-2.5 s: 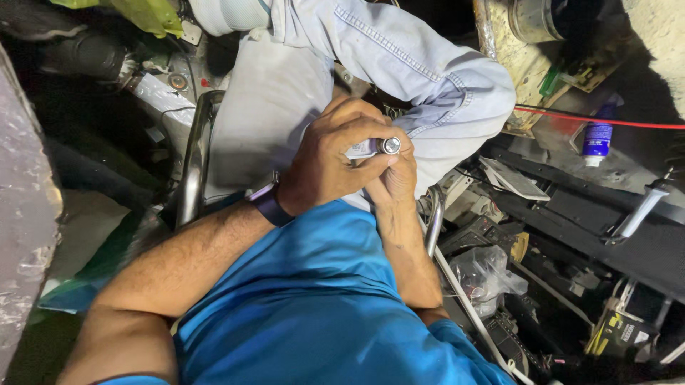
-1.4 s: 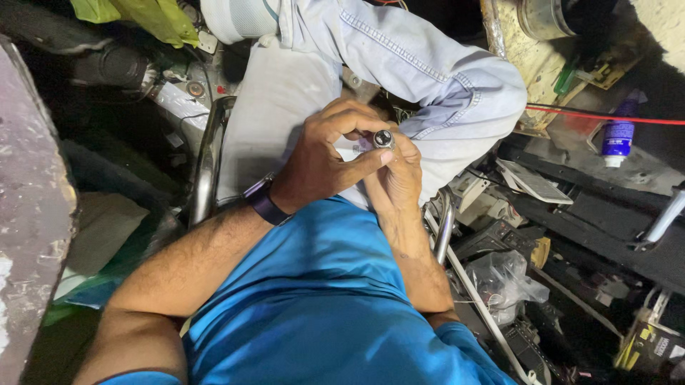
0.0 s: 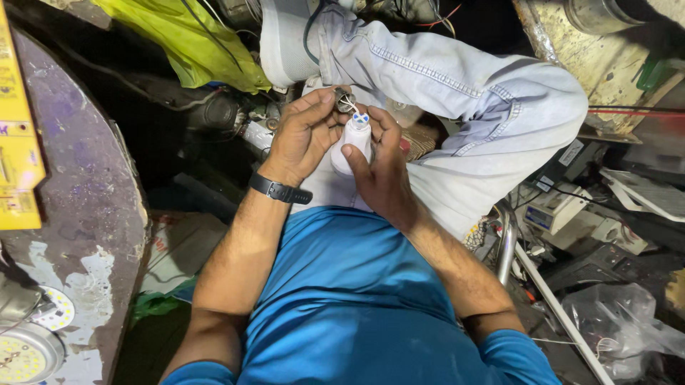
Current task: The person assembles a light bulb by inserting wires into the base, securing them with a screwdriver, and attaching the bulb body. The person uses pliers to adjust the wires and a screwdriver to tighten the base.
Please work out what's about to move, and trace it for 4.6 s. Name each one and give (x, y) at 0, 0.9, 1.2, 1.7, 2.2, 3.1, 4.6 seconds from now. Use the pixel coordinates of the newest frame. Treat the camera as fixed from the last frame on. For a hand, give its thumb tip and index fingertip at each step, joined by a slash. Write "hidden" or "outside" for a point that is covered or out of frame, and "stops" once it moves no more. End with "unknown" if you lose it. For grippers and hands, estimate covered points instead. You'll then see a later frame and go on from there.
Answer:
white light bulb body: (352, 147) (378, 144) (377, 143) (370, 153) (370, 153) (375, 164) (347, 169)
metal bulb base cap: (345, 102) (355, 108) (356, 105) (357, 107) (371, 106) (373, 127) (348, 123)
left hand: (328, 96)/(347, 90) (338, 100)/(352, 104) (337, 100)/(351, 104) (339, 103)/(357, 101) (369, 122)/(366, 96) (369, 140)/(375, 115) (334, 123)/(350, 114)
right hand: (345, 149)/(369, 107) (363, 149)/(376, 121) (361, 147)/(376, 119) (357, 153)/(376, 123) (400, 137)/(399, 103) (402, 129)/(391, 114) (355, 169)/(370, 125)

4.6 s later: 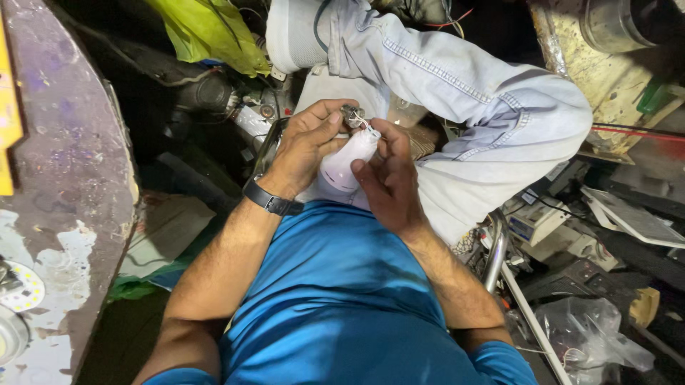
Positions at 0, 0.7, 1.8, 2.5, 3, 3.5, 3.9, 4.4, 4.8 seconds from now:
white light bulb body: (347, 164) (338, 178) (340, 187) (329, 184) (336, 186) (342, 187) (345, 193) (349, 196) (350, 196)
metal bulb base cap: (352, 115) (345, 132) (354, 146) (336, 140) (344, 146) (358, 143) (360, 151) (364, 155) (365, 155)
red-handled needle-nose pliers: hidden hidden hidden outside outside (571, 143) (448, 185) (396, 173) (394, 171)
left hand: (339, 115)/(355, 107) (327, 122)/(352, 121) (340, 134)/(356, 142) (323, 124)/(342, 143) (338, 124)/(350, 138) (344, 126)/(370, 144) (352, 132)/(367, 147) (357, 136)/(364, 158) (357, 135)/(366, 155)
right hand: (356, 164)/(375, 120) (341, 183)/(364, 149) (413, 167)/(433, 147) outside outside unknown

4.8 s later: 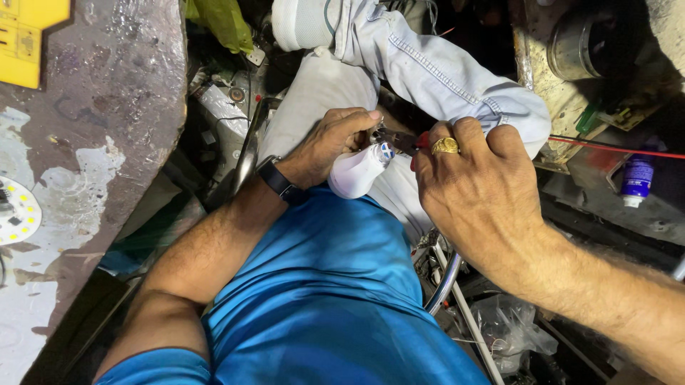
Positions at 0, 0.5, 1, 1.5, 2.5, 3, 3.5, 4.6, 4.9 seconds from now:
white light bulb body: (356, 172) (356, 170) (363, 168) (378, 178) (348, 172) (345, 174) (344, 174) (337, 155) (320, 143)
metal bulb base cap: (377, 134) (375, 130) (380, 129) (402, 138) (369, 128) (368, 137) (366, 134) (344, 133) (337, 123)
red-handled needle-nose pliers: (417, 144) (415, 141) (422, 151) (433, 174) (409, 164) (604, 144) hidden hidden hidden
left hand: (374, 113)/(376, 135) (369, 111)/(378, 131) (382, 122)/(380, 131) (409, 155)/(405, 140) (371, 139)/(371, 121) (367, 145)/(365, 125) (361, 141)/(359, 123) (343, 150)/(338, 70) (338, 147)/(321, 77)
right hand: (440, 175)/(443, 160) (432, 164)/(440, 156) (432, 175)/(444, 164) (415, 181)/(439, 183) (424, 188)/(426, 167) (569, 158)/(592, 144) (513, 98)/(578, 56) (352, 154)/(360, 124) (344, 142)/(347, 108)

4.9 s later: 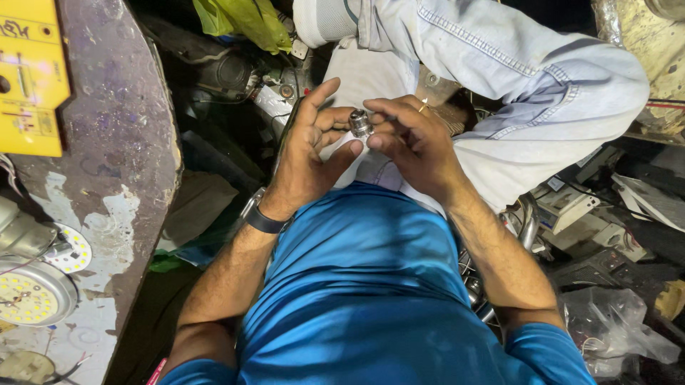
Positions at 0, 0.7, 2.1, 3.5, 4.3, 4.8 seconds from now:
white light bulb body: (342, 147) (343, 141) (361, 171) (357, 173) (345, 167) (337, 167)
metal bulb base cap: (360, 122) (353, 113) (383, 126) (382, 130) (363, 123) (358, 119)
left hand: (363, 148)/(336, 78) (359, 142)/(331, 82) (380, 137)/(382, 120) (372, 134)/(385, 134) (352, 123)/(367, 134) (347, 117)/(367, 131)
right hand: (369, 142)/(368, 105) (360, 114)/(352, 102) (397, 124)/(404, 120) (427, 80)/(423, 87) unknown

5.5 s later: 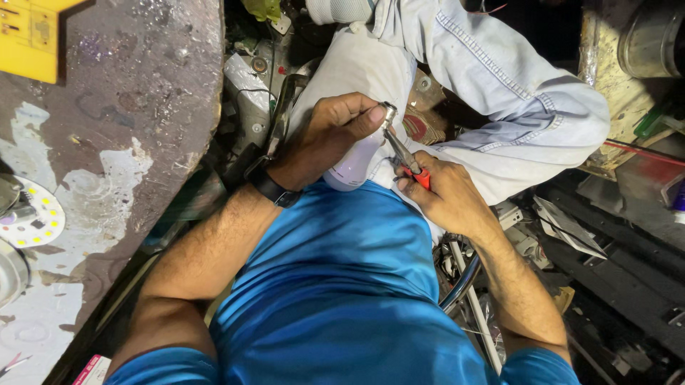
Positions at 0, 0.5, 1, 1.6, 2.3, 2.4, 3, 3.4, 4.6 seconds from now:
white light bulb body: (353, 161) (354, 161) (353, 162) (355, 164) (377, 157) (376, 158) (387, 154) (375, 172) (379, 175)
metal bulb base cap: (386, 114) (386, 114) (383, 114) (384, 117) (397, 140) (397, 140) (410, 136) stops
red-handled needle-nose pliers: (412, 165) (409, 163) (403, 161) (443, 155) (458, 118) (458, 118) (459, 116) (461, 120) (430, 189)
left hand: (381, 114)/(389, 124) (381, 117)/(387, 127) (378, 117)/(388, 129) (377, 120)/(387, 133) (405, 168)/(397, 128) (403, 176)/(402, 124) (413, 179)/(406, 104) (397, 136)/(421, 106) (402, 136)/(420, 125)
right hand: (401, 185)/(408, 175) (391, 172)/(404, 174) (385, 163)/(407, 168) (415, 157)/(424, 152) (408, 138)/(427, 129) (411, 139)/(428, 128) (424, 138)/(433, 127) (424, 139)/(428, 124) (414, 207)/(417, 198)

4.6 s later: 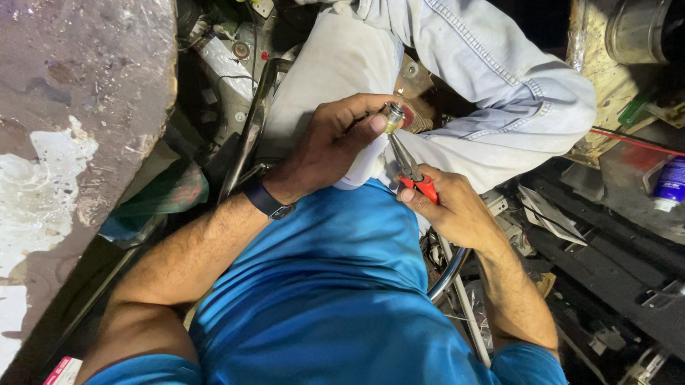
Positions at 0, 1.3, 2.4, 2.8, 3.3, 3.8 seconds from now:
white light bulb body: (362, 161) (356, 160) (359, 159) (386, 166) (390, 162) (400, 174)
metal bulb base cap: (393, 115) (385, 113) (383, 120) (421, 142) (423, 154) (423, 173)
left hand: (384, 120)/(403, 109) (373, 120)/(390, 103) (375, 126)/(390, 105) (409, 148)/(420, 109) (405, 182)/(404, 136) (403, 191)/(392, 159)
right hand: (399, 195)/(402, 186) (396, 178)/(411, 180) unknown

